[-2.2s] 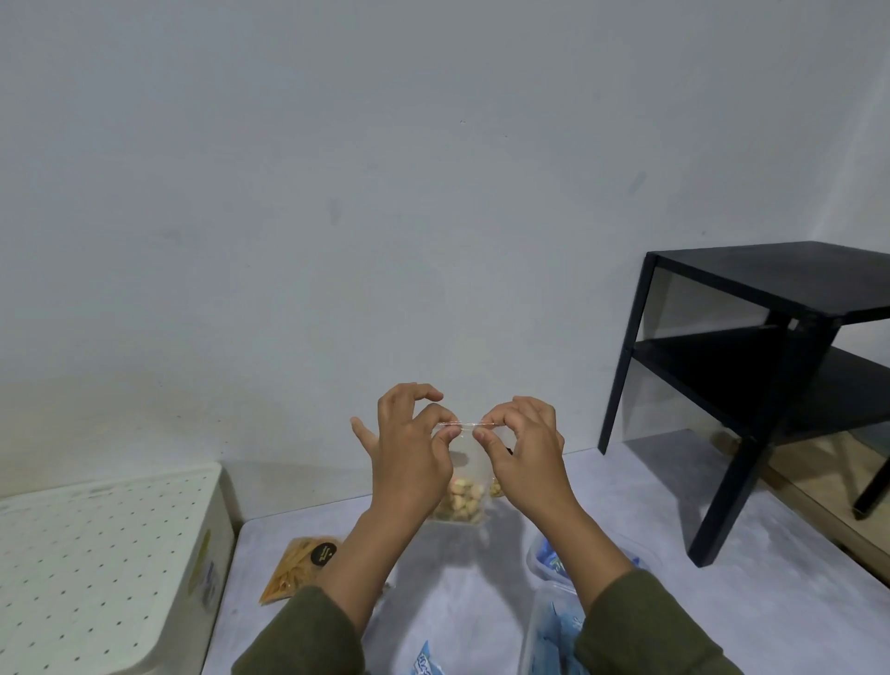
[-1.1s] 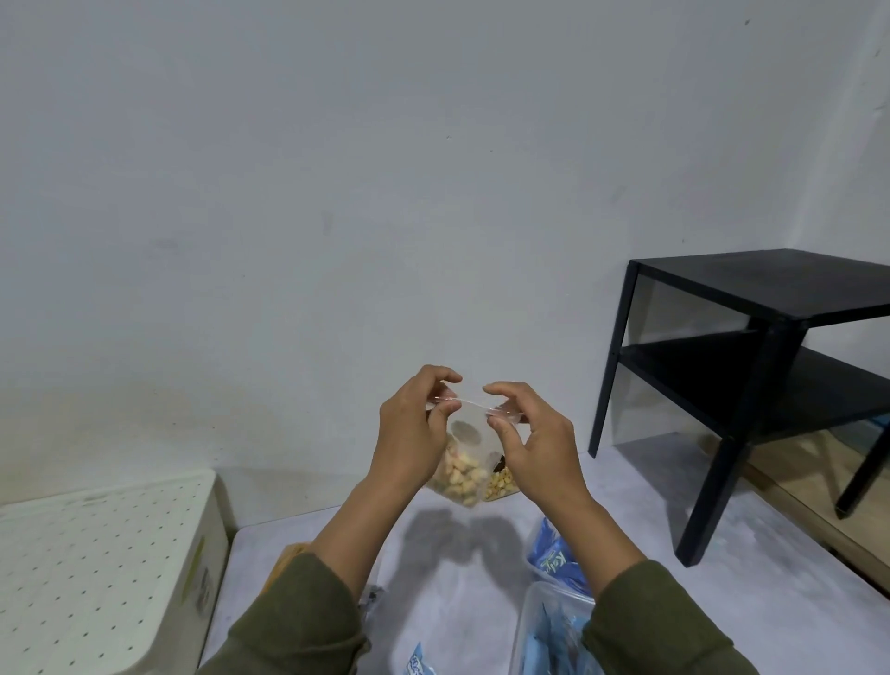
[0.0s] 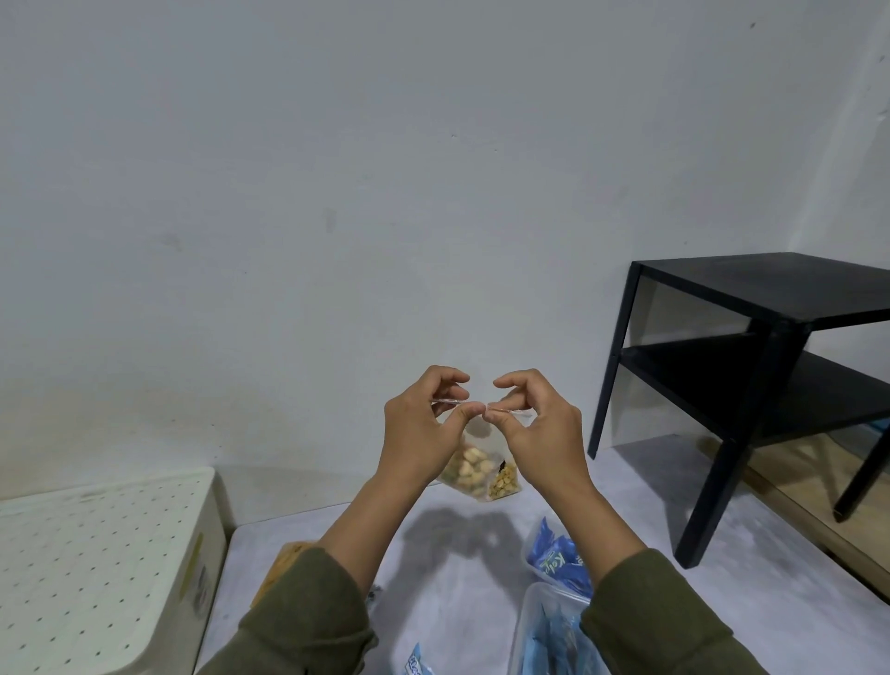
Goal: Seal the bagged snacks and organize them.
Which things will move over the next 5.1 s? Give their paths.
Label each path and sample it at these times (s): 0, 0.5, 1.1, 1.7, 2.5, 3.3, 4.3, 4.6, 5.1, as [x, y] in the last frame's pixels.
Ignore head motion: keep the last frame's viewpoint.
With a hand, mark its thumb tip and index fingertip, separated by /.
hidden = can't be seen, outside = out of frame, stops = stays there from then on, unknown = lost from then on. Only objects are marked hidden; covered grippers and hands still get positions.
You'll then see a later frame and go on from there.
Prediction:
clear bag of pastel marshmallow-like snacks: [470, 455] [464, 448] [448, 449] [425, 455] [460, 469] [443, 468] [438, 475] stops
clear bag of orange snack sticks: [284, 562] [284, 562] [284, 562] [284, 562] [284, 562] [284, 562] [302, 565] [320, 535] [321, 510]
left hand: [480, 403]/[469, 379] [464, 402]/[464, 378] [460, 409]/[453, 380] [410, 403]/[415, 397] [455, 463]/[449, 442] [425, 482]/[421, 456] [355, 591]/[345, 562] [307, 545]/[316, 528] [291, 460]/[303, 456]
right hand: [485, 408]/[494, 386] [486, 397]/[483, 381] [473, 404]/[486, 386] [454, 432]/[434, 421] [467, 452]/[458, 438] [450, 461]/[443, 440] [374, 554]/[348, 534] [345, 523]/[329, 502] [321, 451]/[318, 448]

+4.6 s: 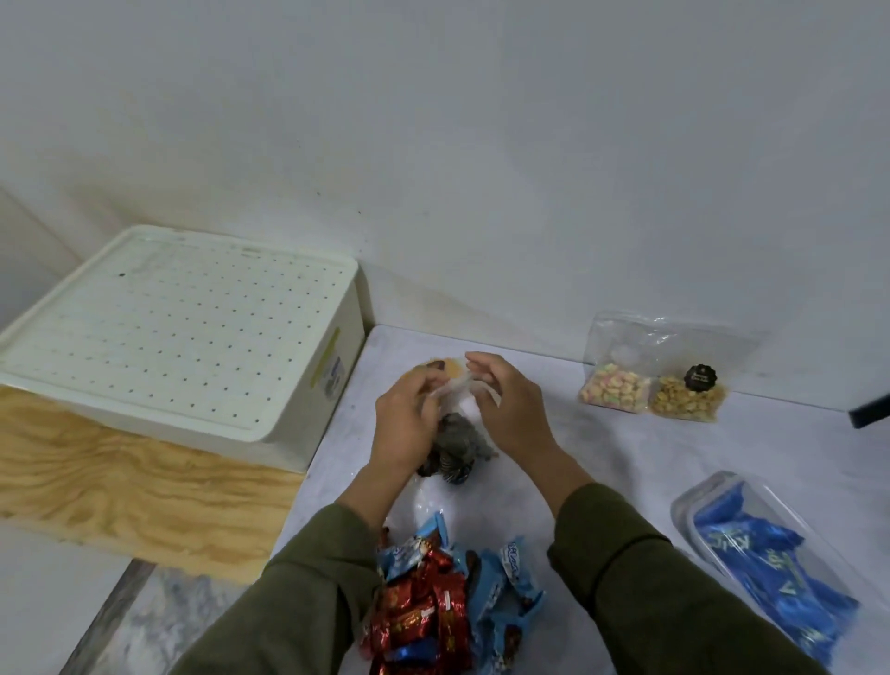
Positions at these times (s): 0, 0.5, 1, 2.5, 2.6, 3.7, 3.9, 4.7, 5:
clear bag of orange snack sticks: [449, 379] [452, 379] [462, 399] [512, 418] [519, 417] [525, 417] [518, 422] [532, 422] [514, 439]
left hand: [433, 393]/[447, 379] [433, 309]/[449, 312] [462, 286]/[483, 291] [514, 295]/[527, 298] [526, 302]/[537, 306] [524, 300]/[546, 304] [523, 302]/[552, 312] [521, 280]/[551, 294] [558, 298]/[561, 305]
right hand: [481, 387]/[468, 356] [477, 314]/[473, 307] [505, 313]/[501, 317] [569, 310]/[566, 321] [570, 307]/[567, 325] [583, 310]/[585, 333] [560, 308]/[566, 325] [583, 347]/[612, 296] [565, 354]/[536, 335]

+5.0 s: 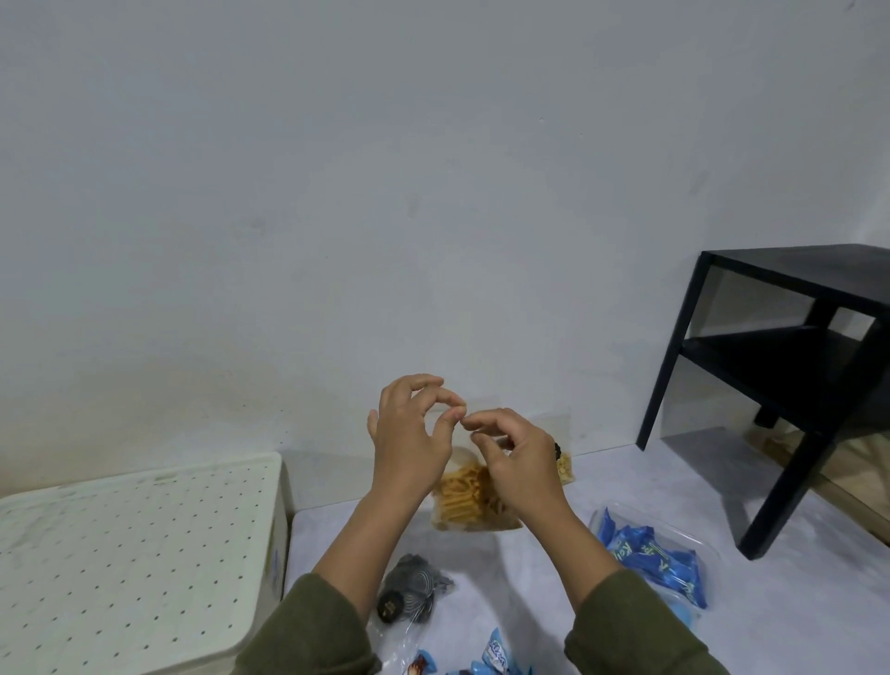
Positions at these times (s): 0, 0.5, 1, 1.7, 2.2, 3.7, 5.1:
clear bag of orange snack sticks: [470, 484] [499, 486] [565, 481] [560, 476] [556, 479] [566, 475] [566, 475]
clear bag of dark striped cookies: [407, 596] [407, 596] [407, 596] [407, 596] [407, 596] [412, 572] [441, 500]
left hand: [462, 403]/[467, 402] [477, 460]/[486, 427] [549, 457]/[559, 442] [547, 452]/[553, 432] [548, 467]/[544, 440] [358, 610]/[369, 578] [419, 421]/[431, 400]
right hand: [475, 433]/[459, 423] [516, 444]/[508, 426] [580, 454]/[579, 423] [575, 436]/[569, 418] [572, 441]/[571, 422] [420, 624]/[398, 581] [451, 416]/[453, 421]

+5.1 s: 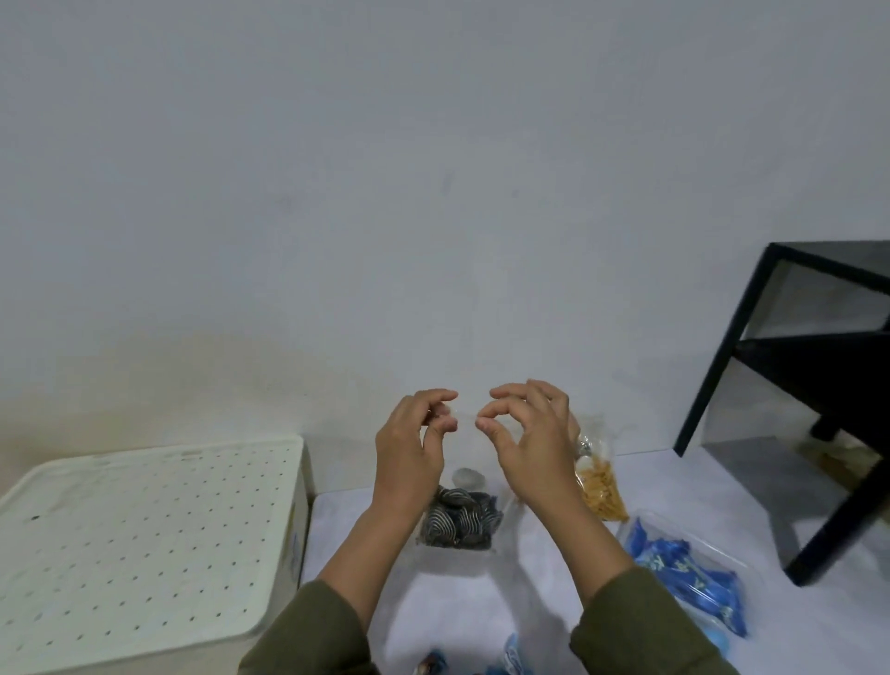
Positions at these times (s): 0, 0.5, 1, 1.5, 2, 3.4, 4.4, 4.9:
clear bag of dark striped cookies: [462, 501] [467, 486] [469, 479] [485, 500] [485, 487] [540, 515] [545, 515] [562, 504]
left hand: [442, 418]/[456, 397] [449, 418]/[463, 400] [439, 419]/[456, 395] [460, 420]/[470, 398] [471, 418]/[483, 391] [522, 435]/[521, 390] [536, 482]/[537, 441] [480, 466]/[451, 423]
right hand: [477, 414]/[479, 421] [477, 416]/[471, 421] [485, 419]/[479, 427] [502, 418]/[497, 422] [501, 418]/[504, 424] [557, 462]/[537, 441] [566, 458]/[554, 439] [492, 455]/[492, 420]

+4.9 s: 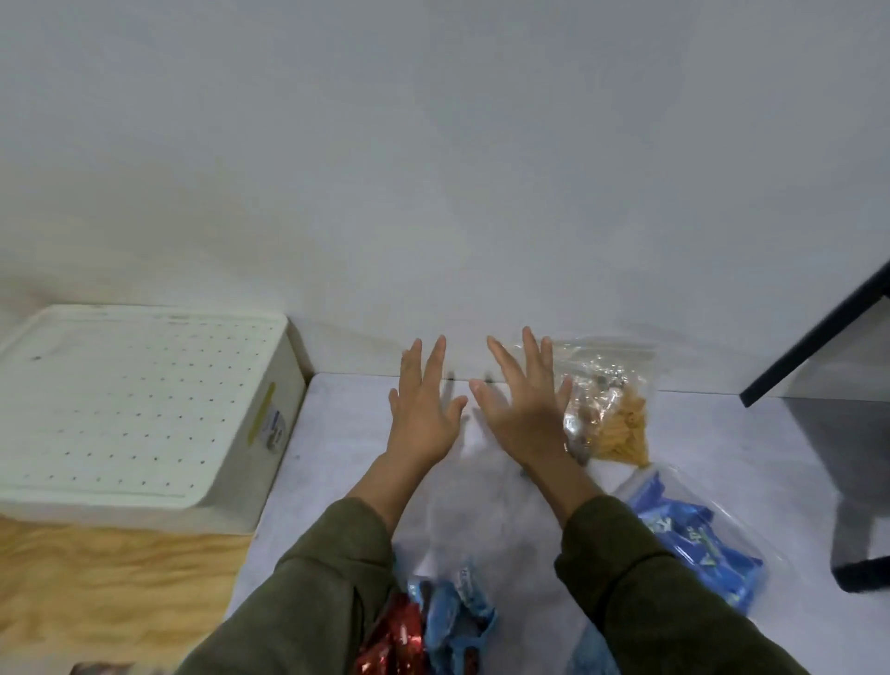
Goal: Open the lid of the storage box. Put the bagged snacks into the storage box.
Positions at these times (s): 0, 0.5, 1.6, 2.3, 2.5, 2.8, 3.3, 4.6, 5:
white perforated storage box lid: [125, 401] [125, 401] [109, 391] outside outside outside outside outside outside
left hand: [465, 387]/[438, 332] [143, 482]/[95, 441] [107, 459]/[49, 442] outside outside outside outside outside/[165, 579] [397, 633]/[387, 534]
right hand: [476, 380]/[489, 337] [179, 475]/[209, 419] [163, 441]/[203, 390] outside outside outside outside outside/[272, 626] [453, 647]/[493, 580]

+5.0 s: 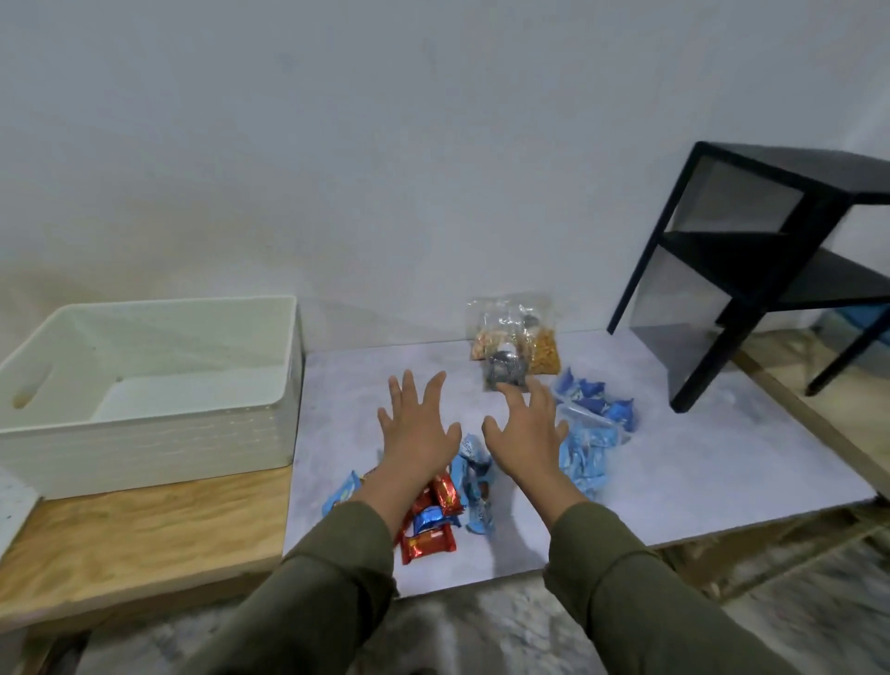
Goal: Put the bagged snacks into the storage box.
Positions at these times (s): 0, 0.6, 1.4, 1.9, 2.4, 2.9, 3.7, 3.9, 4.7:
clear bag of orange snack sticks: [541, 344] [541, 344] [543, 347] [528, 324] [438, 305] [313, 293] [207, 351] [230, 358] [253, 349]
clear bag of dark striped cookies: [506, 362] [506, 362] [506, 367] [483, 328] [367, 309] [231, 315] [143, 379] [167, 376] [200, 362]
left hand: [455, 418]/[439, 367] [519, 338]/[508, 311] [515, 337]/[514, 323] [477, 303]/[487, 289] [362, 275]/[370, 256] [213, 275]/[219, 251] [134, 342]/[143, 327] [161, 344]/[167, 330] [191, 328]/[199, 315]
right hand: [489, 414]/[502, 380] [564, 342]/[561, 327] [537, 330]/[533, 317] [527, 309]/[520, 292] [437, 282]/[436, 257] [309, 264]/[309, 250] [213, 330]/[196, 317] [237, 334]/[221, 325] [266, 324]/[250, 315]

